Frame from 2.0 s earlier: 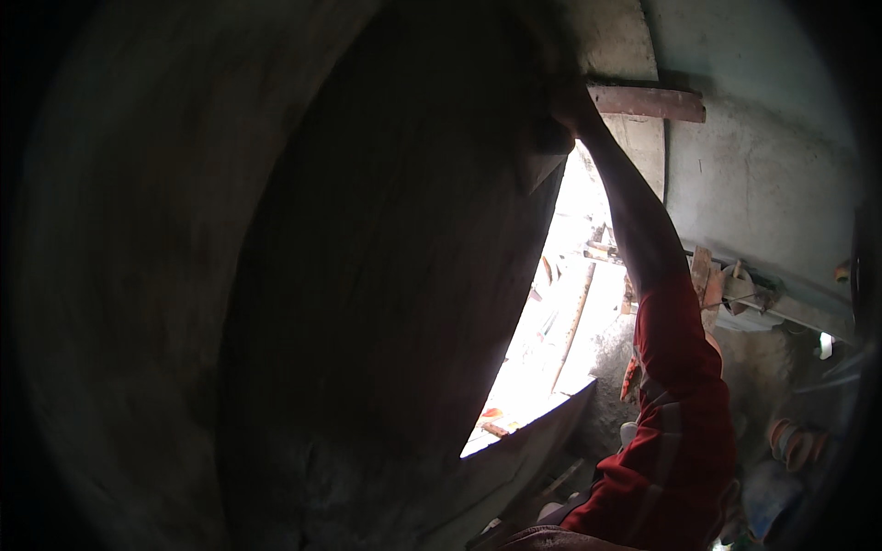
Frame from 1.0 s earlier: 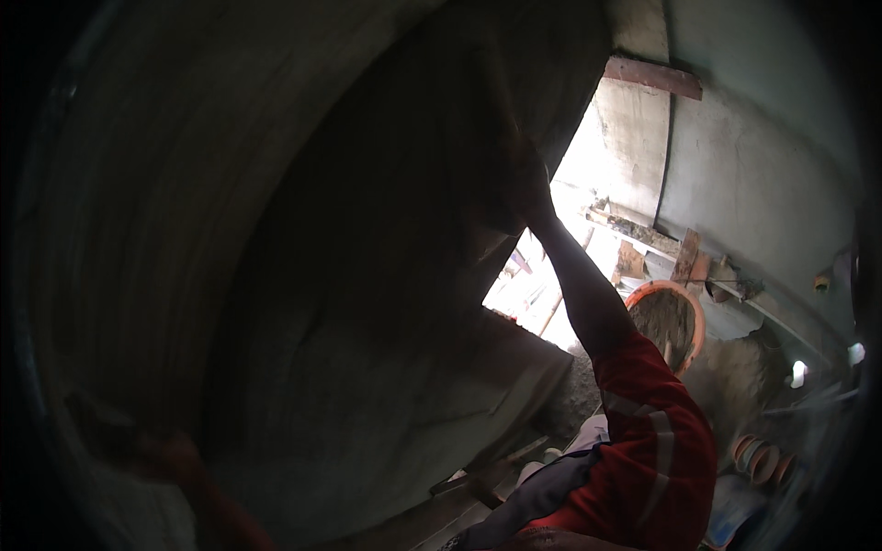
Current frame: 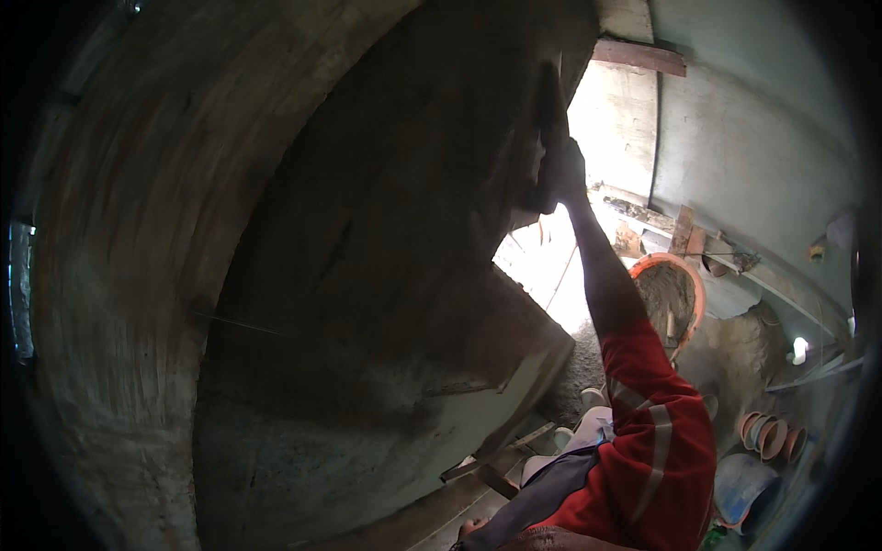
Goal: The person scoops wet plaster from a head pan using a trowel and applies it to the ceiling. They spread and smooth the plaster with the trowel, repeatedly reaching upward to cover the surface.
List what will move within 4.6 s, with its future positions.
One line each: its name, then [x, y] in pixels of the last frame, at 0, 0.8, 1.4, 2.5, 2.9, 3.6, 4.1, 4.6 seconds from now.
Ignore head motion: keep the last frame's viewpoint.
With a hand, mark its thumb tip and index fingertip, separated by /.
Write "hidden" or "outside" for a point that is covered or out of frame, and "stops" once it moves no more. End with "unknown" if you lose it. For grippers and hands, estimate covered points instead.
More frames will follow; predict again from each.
wooden plastering float: [532, 141] [404, 225] [484, 308] [315, 447] [449, 356] [495, 217] [498, 183] [482, 253]
left hand: [487, 519]/[480, 524] [466, 514]/[464, 516] [470, 531]/[466, 532] [464, 537]/[459, 537] [469, 549]/[465, 550] [472, 512]/[468, 512] [483, 518]/[478, 518] [466, 489]/[463, 489]
right hand: [549, 155]/[549, 135] [424, 251]/[427, 233] [496, 292]/[495, 297] [348, 466]/[350, 446] [450, 373]/[457, 369] [496, 238]/[498, 235] [503, 200]/[502, 196] [487, 263]/[494, 259]

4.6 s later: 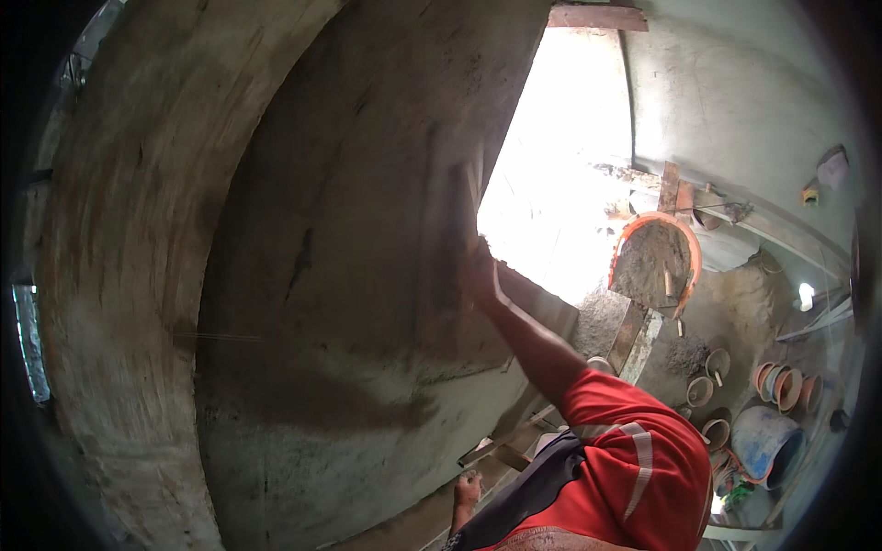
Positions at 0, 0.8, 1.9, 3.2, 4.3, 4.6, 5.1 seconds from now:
wooden plastering float: [455, 241] [359, 360] [447, 324] [455, 470] [418, 442] [407, 408] [398, 426]
left hand: [480, 474]/[477, 474] [480, 516]/[475, 515] [482, 532]/[477, 531] [481, 502]/[487, 499] [421, 456]/[427, 447] [407, 424]/[412, 414] [427, 412]/[418, 424]
right hand: [461, 250]/[468, 245] [386, 398]/[393, 380] [450, 328]/[454, 326] [476, 472]/[462, 466] [570, 340]/[566, 337] [592, 287]/[589, 284] [491, 375]/[459, 370]

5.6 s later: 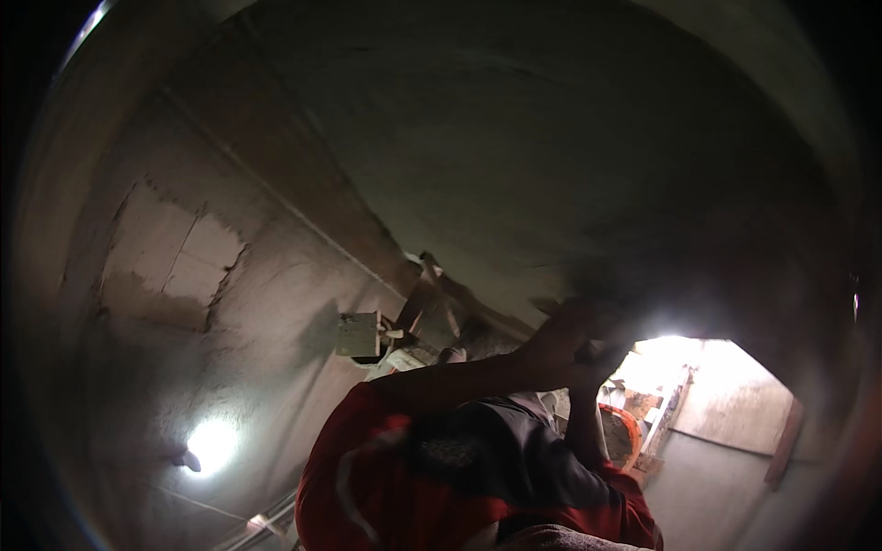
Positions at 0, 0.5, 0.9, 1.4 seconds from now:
wooden plastering float: [617, 320] [664, 283] [655, 237] [548, 206]
left hand: [600, 360]/[602, 307] [269, 164]/[252, 147] [221, 123]/[205, 106] [255, 157]/[235, 138]
right hand: [585, 336]/[604, 323] [604, 294]/[617, 293] [593, 247]/[609, 243] [507, 220]/[529, 223]

